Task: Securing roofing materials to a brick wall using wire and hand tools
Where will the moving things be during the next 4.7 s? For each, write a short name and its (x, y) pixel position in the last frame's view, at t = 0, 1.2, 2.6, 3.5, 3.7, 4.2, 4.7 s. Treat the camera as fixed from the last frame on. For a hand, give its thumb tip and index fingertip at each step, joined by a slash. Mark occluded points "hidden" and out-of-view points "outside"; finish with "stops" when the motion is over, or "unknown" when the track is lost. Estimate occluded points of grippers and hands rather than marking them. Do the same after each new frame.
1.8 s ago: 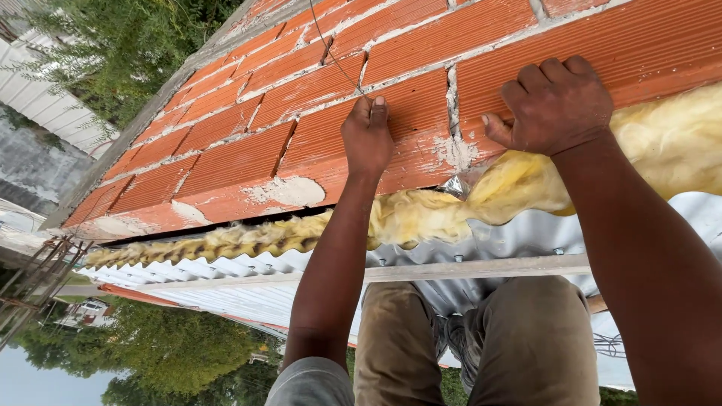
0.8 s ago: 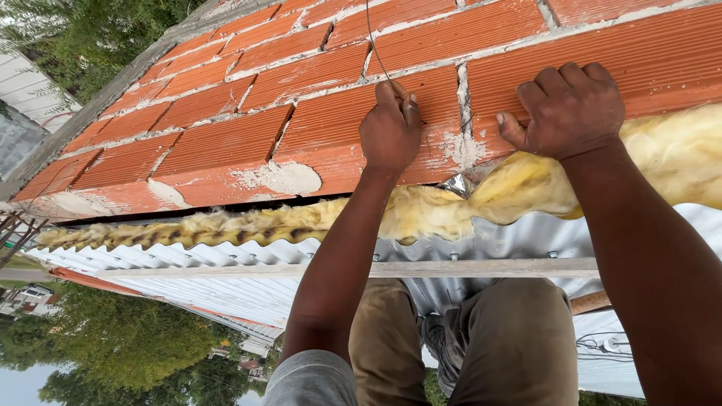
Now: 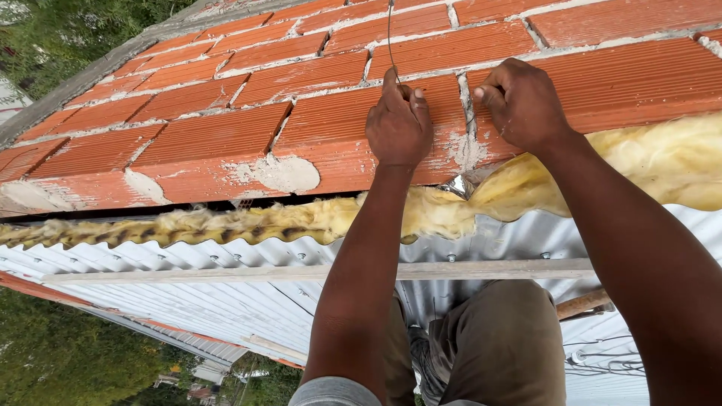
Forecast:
thin tie wire piece: (393, 61) (462, 105) (455, 110) (474, 112) stops
thin tie wire piece: hidden hidden hidden outside (720, 291) (634, 378) (641, 395)
left hand: (417, 94)/(395, 71) (406, 97)/(396, 60) (381, 133)/(363, 101) (382, 136)/(354, 107) (383, 141)/(353, 104) (476, 392)/(477, 395) outside
right hand: (481, 88)/(492, 98) (523, 86)/(554, 30) (519, 97)/(527, 75) (676, 278)/(698, 276) (690, 286)/(691, 289) (605, 374)/(594, 369) (561, 371)/(550, 364)

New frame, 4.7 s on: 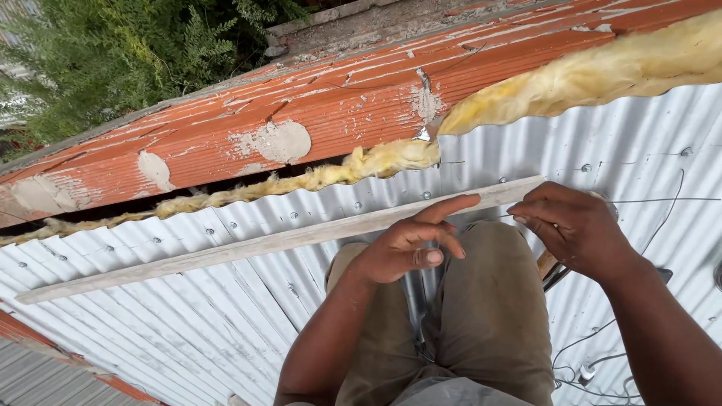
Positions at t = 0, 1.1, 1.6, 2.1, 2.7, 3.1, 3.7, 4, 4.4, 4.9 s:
thin tie wire piece: (587, 203) outside (380, 4) (403, 12) (417, 17) (423, 18) (389, 10) (359, 19) (414, 2) (342, 14)
left hand: (441, 258)/(461, 257) (383, 66)/(409, 42) (378, 11)/(385, 2) (388, 30)/(402, 18) (398, 33)/(415, 25) (404, 28)/(420, 29) (389, 30)/(391, 33) (368, 36)/(370, 42) (395, 29)/(402, 29) (367, 44)/(366, 39)
right hand: (525, 214)/(514, 208) (445, 20)/(441, 45) (478, 47)/(491, 25) (487, 46)/(493, 22) (490, 43)/(494, 19) (491, 41)/(494, 17) (492, 39)/(495, 16) (492, 37)/(496, 17) (493, 35)/(496, 17) (489, 46)/(494, 27)

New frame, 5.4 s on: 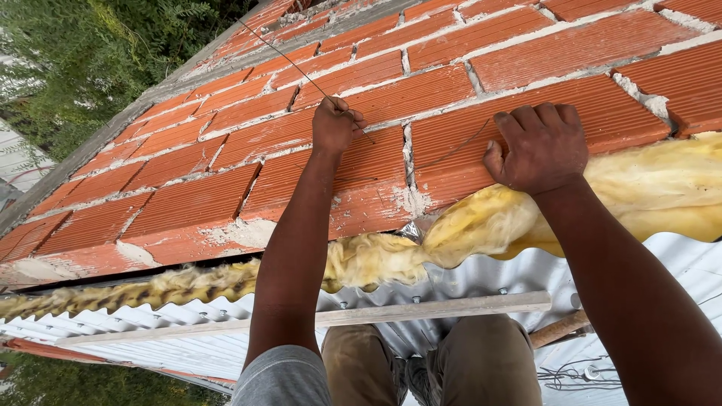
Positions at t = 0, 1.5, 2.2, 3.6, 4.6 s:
thin tie wire piece: (310, 81) (321, 71) (308, 90) (309, 85) (305, 84)

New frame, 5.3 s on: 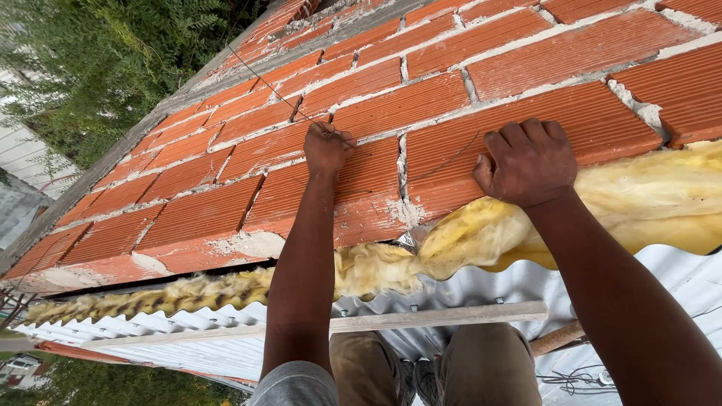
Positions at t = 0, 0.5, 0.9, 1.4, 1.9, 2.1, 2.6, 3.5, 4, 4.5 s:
thin tie wire piece: (291, 106) (290, 118) (292, 120) (287, 126) (284, 120) (284, 121) (282, 120) (287, 128) (287, 122) (285, 120)
left hand: (336, 133)/(334, 129) (339, 142)/(323, 141) (341, 144)/(327, 137) (349, 147)/(338, 156) (341, 145)/(327, 152) (345, 147)/(329, 154) (339, 143)/(332, 148) (342, 146)/(332, 153) (341, 143)/(331, 149) (337, 139)/(328, 140)
right hand: (482, 153)/(492, 139) (481, 153)/(493, 140) (485, 154)/(494, 140) (487, 154)/(495, 139) (486, 153)/(496, 141) (494, 153)/(501, 150) (494, 153)/(502, 152) (487, 154)/(496, 142) stops

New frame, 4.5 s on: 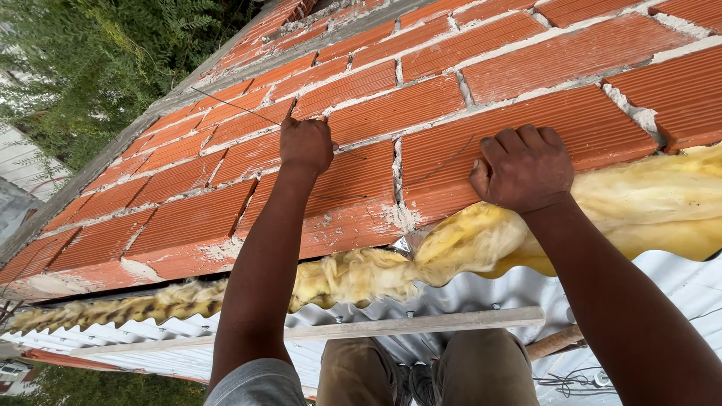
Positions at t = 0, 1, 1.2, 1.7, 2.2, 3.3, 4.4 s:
thin tie wire piece: (276, 123) (271, 129) (275, 118) (273, 126) (274, 127) (302, 121) (343, 145)
left hand: (330, 142)/(321, 143) (330, 140)/(324, 145) (333, 139)/(325, 141) (331, 143)/(325, 150) (332, 143)/(324, 149) (352, 148)/(348, 152) (398, 132)/(394, 137)

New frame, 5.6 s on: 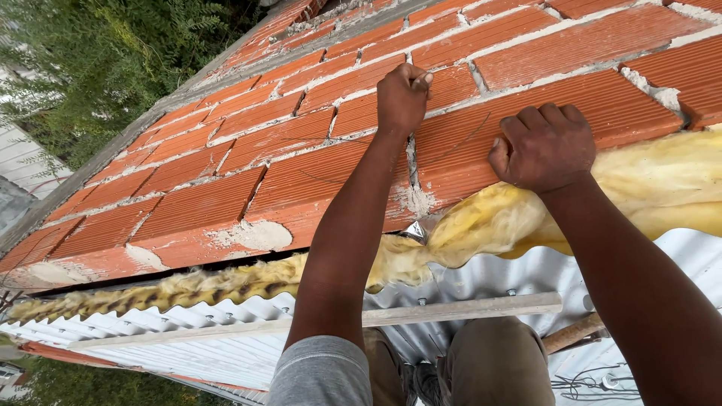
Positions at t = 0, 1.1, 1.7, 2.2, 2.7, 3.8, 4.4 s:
thin tie wire piece: (372, 135) (408, 137) (390, 149) (353, 153) (353, 153) (353, 153) hidden
thin tie wire piece: hidden hidden hidden hidden hidden (686, 358) outside
left hand: (428, 73)/(428, 82) (492, 110)/(489, 110) (384, 141)/(369, 134) (274, 188)/(269, 175) (283, 197)/(286, 192) (284, 203)/(278, 189) outside
right hand: (507, 135)/(517, 138) (509, 134)/(519, 137) (507, 137)/(515, 140) (502, 130)/(508, 125) (698, 283)/(692, 263) (720, 323)/(711, 320) outside

